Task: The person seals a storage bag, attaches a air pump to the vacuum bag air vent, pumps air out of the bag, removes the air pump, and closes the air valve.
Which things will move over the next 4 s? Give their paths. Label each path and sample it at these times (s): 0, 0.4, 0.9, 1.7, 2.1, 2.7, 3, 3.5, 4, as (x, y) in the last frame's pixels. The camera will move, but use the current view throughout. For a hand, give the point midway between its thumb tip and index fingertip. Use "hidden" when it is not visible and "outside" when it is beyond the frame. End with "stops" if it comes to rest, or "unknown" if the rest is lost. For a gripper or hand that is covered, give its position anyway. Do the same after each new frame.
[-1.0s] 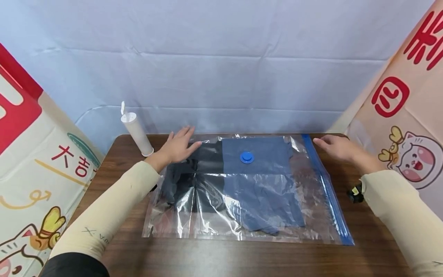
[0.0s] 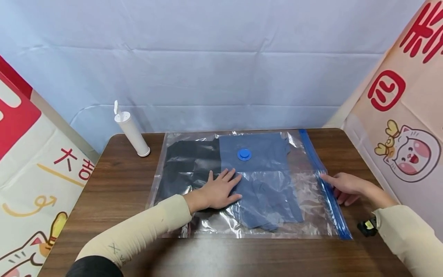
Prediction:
left hand: (247, 184) (248, 186) (253, 188) (250, 189) (252, 191) (263, 195) (252, 195) (248, 191) (252, 195)
right hand: (332, 182) (331, 184) (323, 177) (306, 174) (288, 168) (270, 160) (267, 161) (257, 171) (256, 180)

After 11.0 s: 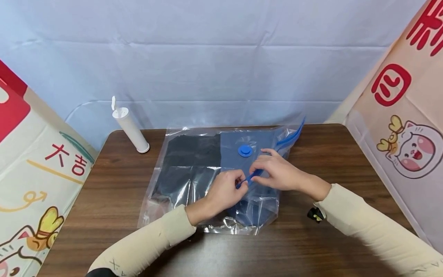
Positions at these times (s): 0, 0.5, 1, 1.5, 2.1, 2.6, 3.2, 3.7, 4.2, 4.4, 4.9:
left hand: (249, 184) (252, 181) (251, 181) (253, 180) (252, 180) (253, 178) stops
right hand: (255, 178) (256, 178) (256, 177) (258, 176) (257, 175) (259, 172) stops

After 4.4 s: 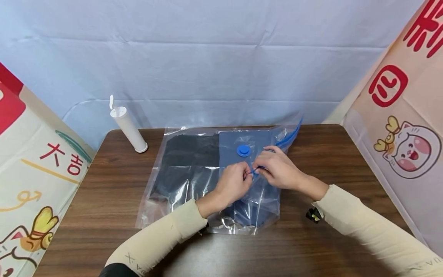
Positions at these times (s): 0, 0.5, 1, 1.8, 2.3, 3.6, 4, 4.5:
left hand: (254, 177) (254, 176) (256, 176) (257, 174) (259, 172) (259, 172) (259, 169) (260, 168)
right hand: (261, 171) (259, 171) (262, 169) (264, 167) (265, 167) (265, 164) stops

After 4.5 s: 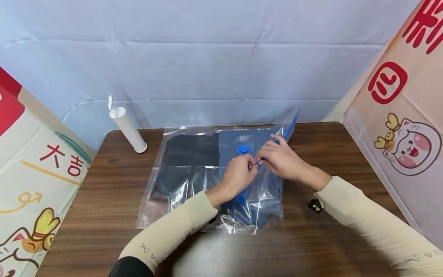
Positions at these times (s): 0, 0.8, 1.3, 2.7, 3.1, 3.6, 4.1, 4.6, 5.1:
right hand: (265, 162) (266, 160) (266, 160) (269, 157) (268, 156) (267, 158) (269, 155) stops

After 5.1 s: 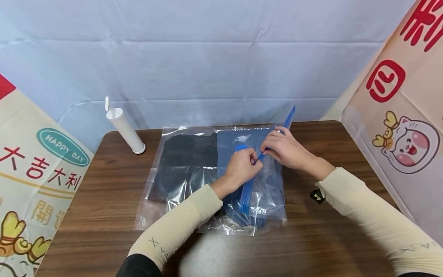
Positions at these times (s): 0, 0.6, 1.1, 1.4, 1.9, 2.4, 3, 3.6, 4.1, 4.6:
left hand: (261, 162) (263, 159) (264, 158) (263, 158) (262, 158) (265, 156) (265, 155) (267, 154) (267, 153) (269, 151)
right hand: (269, 152) (269, 153) (267, 153) (269, 151) (269, 150) (271, 150) (273, 147) stops

